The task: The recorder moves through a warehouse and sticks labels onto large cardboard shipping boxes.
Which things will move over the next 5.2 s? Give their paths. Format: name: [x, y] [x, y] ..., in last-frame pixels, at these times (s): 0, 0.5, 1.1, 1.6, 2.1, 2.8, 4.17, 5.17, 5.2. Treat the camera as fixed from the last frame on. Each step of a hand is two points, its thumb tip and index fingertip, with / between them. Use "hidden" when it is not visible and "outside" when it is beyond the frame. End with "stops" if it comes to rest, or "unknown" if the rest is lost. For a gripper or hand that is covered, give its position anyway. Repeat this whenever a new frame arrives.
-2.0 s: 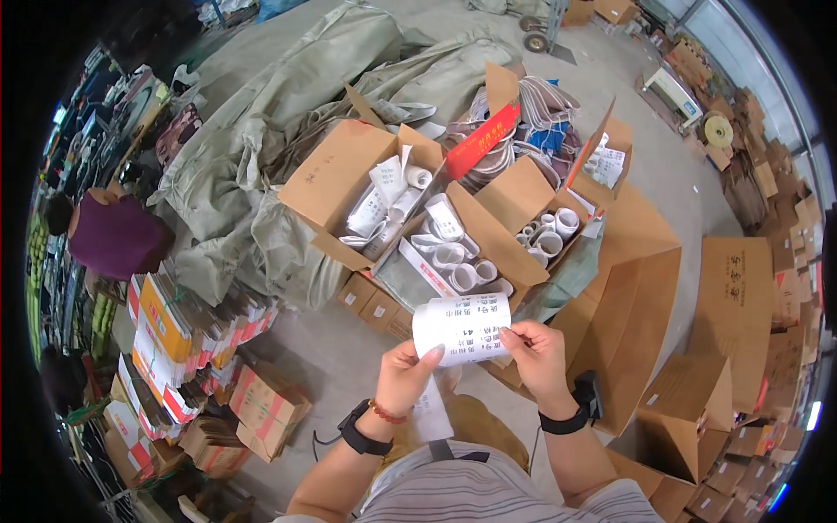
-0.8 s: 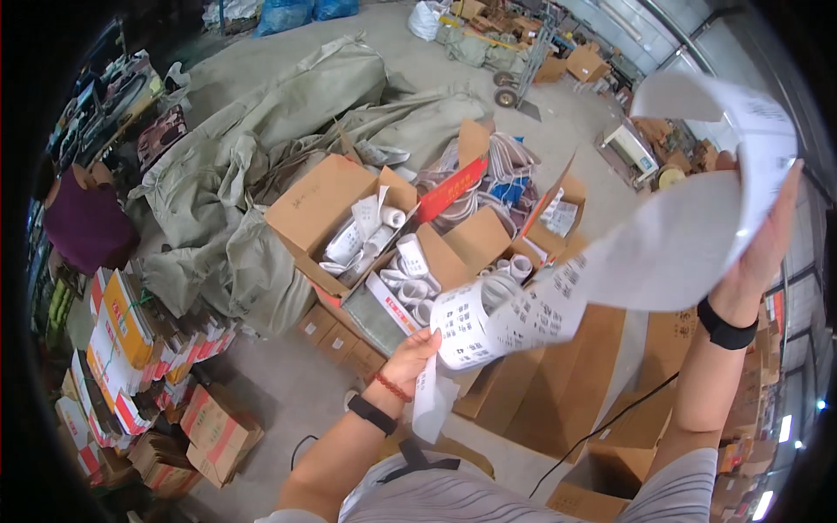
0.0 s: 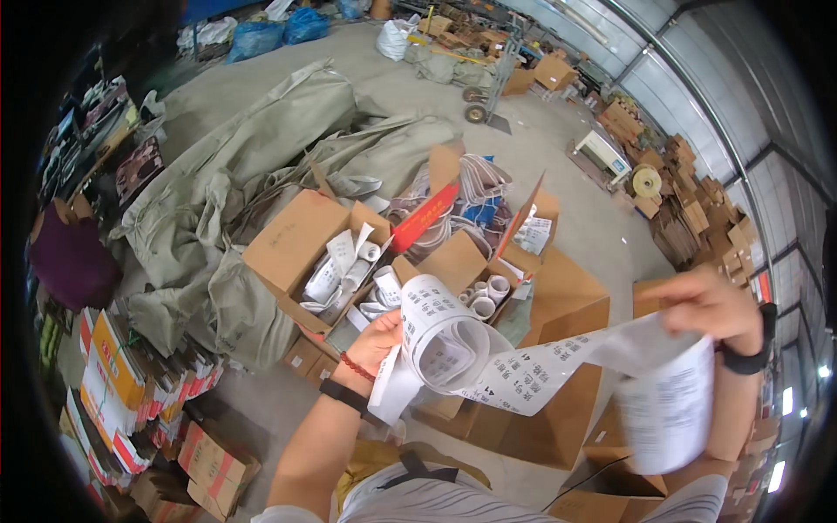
roll of white printed labels: [442, 335] [442, 314] [446, 336] [465, 321] [457, 335] [459, 425] [427, 350] [433, 346] [433, 346]
long strip of printed labels: hidden hidden hidden [625, 196] [602, 364] [478, 466] [481, 366] [429, 401] [429, 406]
bunch of white label sheets: [392, 388] [391, 373] [399, 401] [420, 384] [417, 397] [398, 462] hidden [377, 447] [376, 451]
left hand: [405, 328]/[424, 315] [401, 306]/[418, 296] [412, 340]/[427, 339] [426, 321]/[439, 316] [431, 345]/[440, 338] [435, 440]/[447, 417] [405, 377]/[407, 354] [416, 421]/[426, 401] [416, 428]/[427, 406]
right hand: [671, 323]/[652, 311] [500, 380]/[506, 343] [523, 347]/[526, 344] [740, 226]/[728, 200] [566, 398]/[572, 369] [481, 441]/[472, 437] [428, 359]/[433, 353] [442, 379]/[450, 352] [435, 380]/[443, 355]

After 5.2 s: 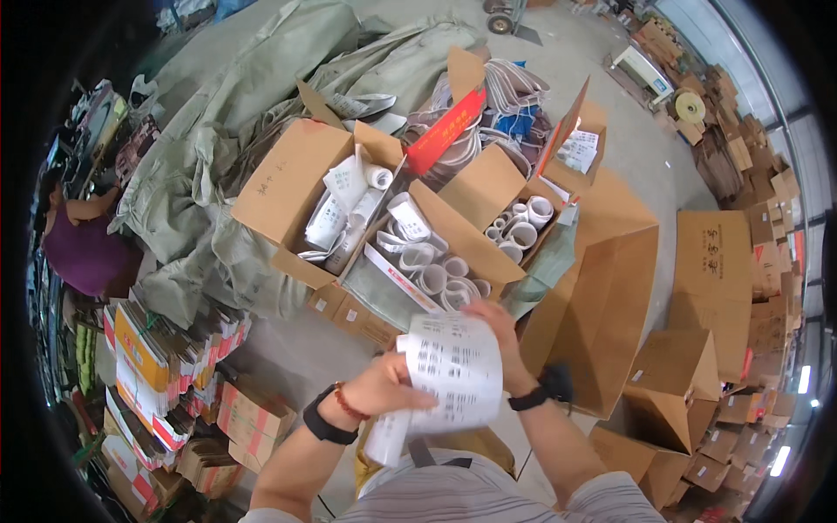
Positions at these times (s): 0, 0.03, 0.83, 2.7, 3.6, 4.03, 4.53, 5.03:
long strip of printed labels: [454, 370] [454, 376] [461, 316] [449, 376] [495, 424] [463, 429] [457, 406] [453, 413]
bunch of white label sheets: [388, 435] [387, 443] [351, 328] [398, 427] hidden hidden [379, 437] [397, 412]
left hand: [436, 403]/[450, 374] [434, 414]/[450, 383] [346, 388]/[360, 376] [445, 341]/[474, 329] [461, 409]/[508, 365] [437, 410]/[439, 385] [434, 400]/[438, 387] [441, 373]/[440, 369]
right hand: [471, 336]/[482, 303] [463, 337]/[473, 305] [462, 298]/[428, 289] [503, 337]/[490, 297] [469, 348]/[454, 349] [450, 351]/[443, 354] [473, 389]/[474, 384] [461, 380]/[461, 376]

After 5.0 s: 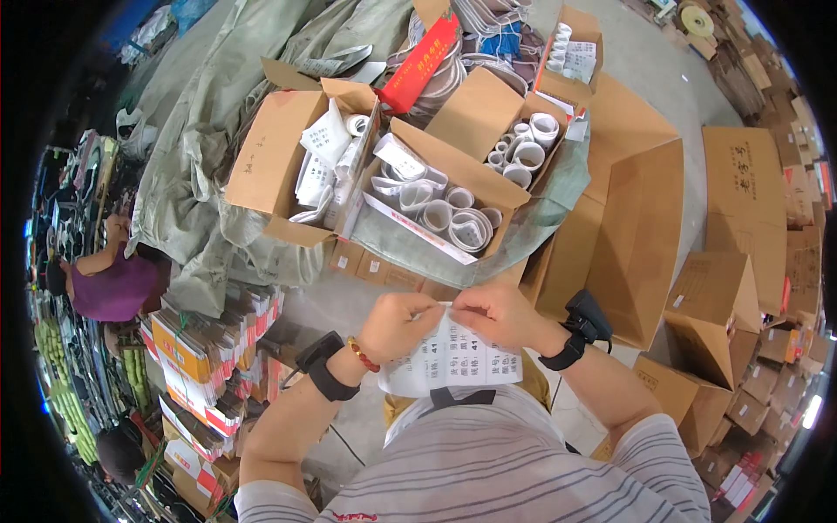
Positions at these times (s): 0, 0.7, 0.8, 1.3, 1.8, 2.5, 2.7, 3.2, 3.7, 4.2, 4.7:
long strip of printed labels: [455, 356] [470, 239] [485, 224] [449, 197] [425, 197] hidden hidden hidden hidden hidden hidden
bunch of white label sheets: [403, 359] [427, 324] [405, 308] [405, 274] [406, 246] [446, 267] [471, 273] [573, 368] [617, 459] [628, 438] [638, 318]
left hand: [437, 313]/[439, 309] [419, 259]/[426, 259] [418, 250]/[421, 239] [399, 202]/[392, 212] [398, 203]/[395, 201] [431, 256]/[426, 223] [457, 282]/[468, 258] [560, 375]/[573, 349] [597, 468]/[619, 452] [625, 438]/[631, 432] [643, 312]/[641, 307]
right hand: [458, 319]/[459, 314] [476, 264]/[472, 259] [497, 240]/[490, 240] [462, 215]/[451, 216] [409, 213]/[425, 216] [462, 266]/[459, 264] [520, 278]/[518, 273] [651, 384]/[651, 376] [626, 463]/[633, 455] [625, 446]/[629, 444] [645, 418]/[641, 415]

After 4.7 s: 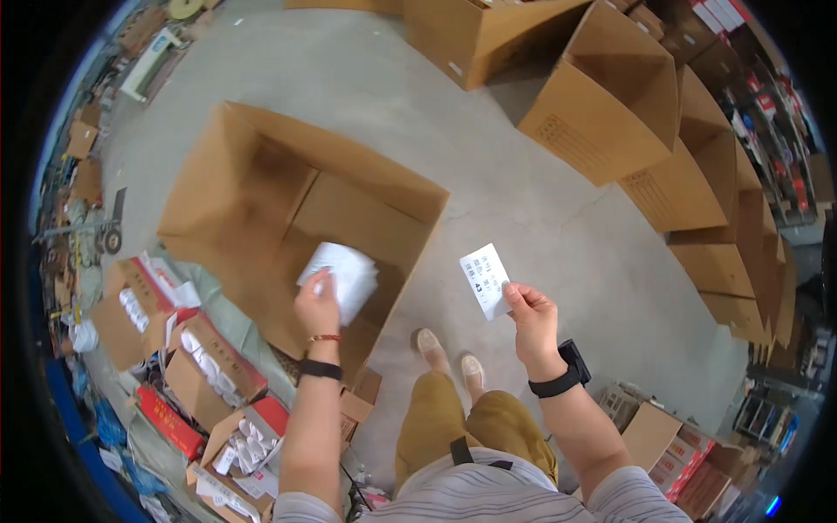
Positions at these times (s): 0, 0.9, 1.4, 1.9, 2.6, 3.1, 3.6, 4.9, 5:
bunch of white label sheets: [340, 278] hidden hidden hidden [495, 99] [429, 1] [300, 125] [194, 90] [194, 84]
white label sticker, size 43: [487, 281] [413, 298] [396, 238] [445, 229] hidden hidden hidden hidden hidden
white label sticker, size 43: hidden hidden hidden hidden hidden hidden [267, 7] [245, 142] [237, 144]
large open cardboard shipping box: [307, 229] [315, 224] [300, 221] [320, 240] [318, 253] [318, 253] [318, 253] [285, 229] [288, 237]
left hand: [328, 275]/[326, 272] [254, 268]/[260, 263] [206, 233]/[212, 230] [300, 276]/[297, 276] [489, 125]/[442, 94] [418, 7]/outside [303, 126]/[300, 124] [190, 108]/[192, 103] [187, 106]/[192, 102]
right hand: [509, 288]/[503, 288] [424, 296]/[430, 287] [414, 232]/[423, 215] [473, 230]/[467, 226] [514, 69]/[505, 63] outside outside [247, 128]/[244, 128] [236, 135]/[231, 143]

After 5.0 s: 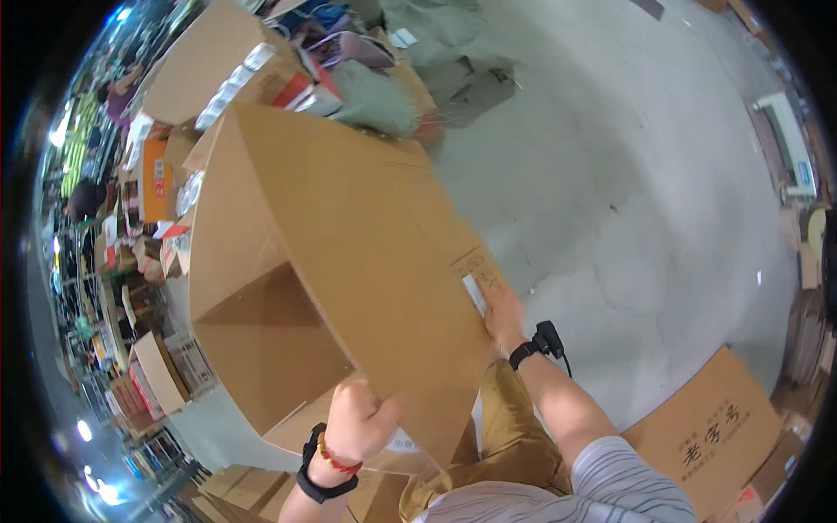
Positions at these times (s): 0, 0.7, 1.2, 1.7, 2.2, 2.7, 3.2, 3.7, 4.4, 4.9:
bunch of white label sheets: [400, 442] [289, 466] outside outside outside outside outside outside [274, 518] [248, 520]
white label sticker, size 42: hidden hidden hidden hidden hidden hidden outside [240, 503] [263, 476] [270, 476]
large open cardboard shipping box: [340, 281] [283, 322] [283, 322] [283, 322] [283, 322] [283, 322] [283, 322] hidden hidden hidden
large open cardboard shipping box: outside outside outside outside outside outside outside outside [299, 515] [285, 512]
left hand: [398, 393]/[392, 405] [302, 476]/[261, 450] outside outside outside outside outside outside [271, 514]/[275, 519] [243, 516]/[246, 520]
right hand: [492, 299]/[491, 282] [357, 388]/[358, 378] outside outside outside outside outside [236, 500]/[237, 498] [261, 475]/[262, 474] [270, 477]/[266, 471]

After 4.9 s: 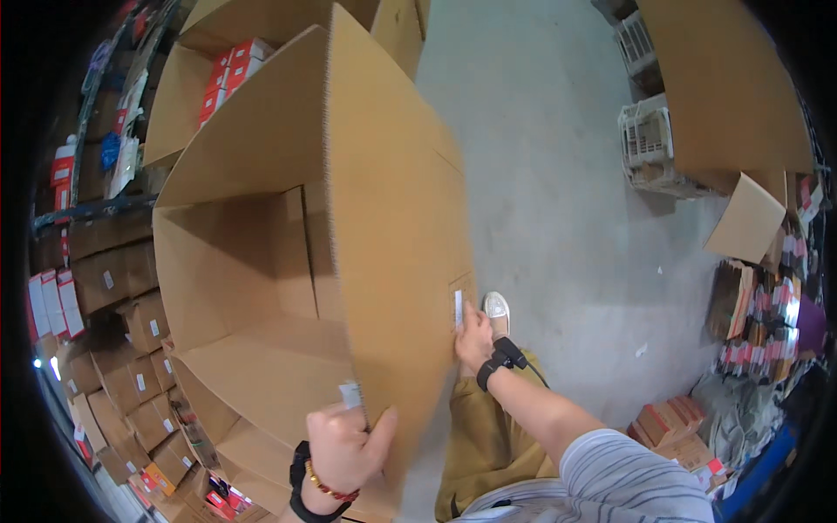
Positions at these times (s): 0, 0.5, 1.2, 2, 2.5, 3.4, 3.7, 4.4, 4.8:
bunch of white label sheets: [351, 395] [347, 428] outside outside [286, 511] [191, 326] [209, 307] [178, 387] [169, 322]
white label sticker, size 42: hidden hidden hidden hidden [237, 520] hidden [104, 318] [225, 313] [189, 307]
large open cardboard shipping box: [314, 255] [320, 270] [320, 270] [320, 270] [320, 270] [281, 264] [284, 259] [245, 265] [205, 265]
left hand: [391, 410]/[371, 426] [357, 446]/[329, 426] outside outside [289, 516]/[283, 507] [173, 332]/[190, 320] [203, 319]/[207, 309] [188, 375]/[197, 363] [172, 321]/[177, 316]
right hand: [462, 326]/[474, 306] [478, 359]/[474, 328] outside outside [230, 521]/[230, 518] unknown

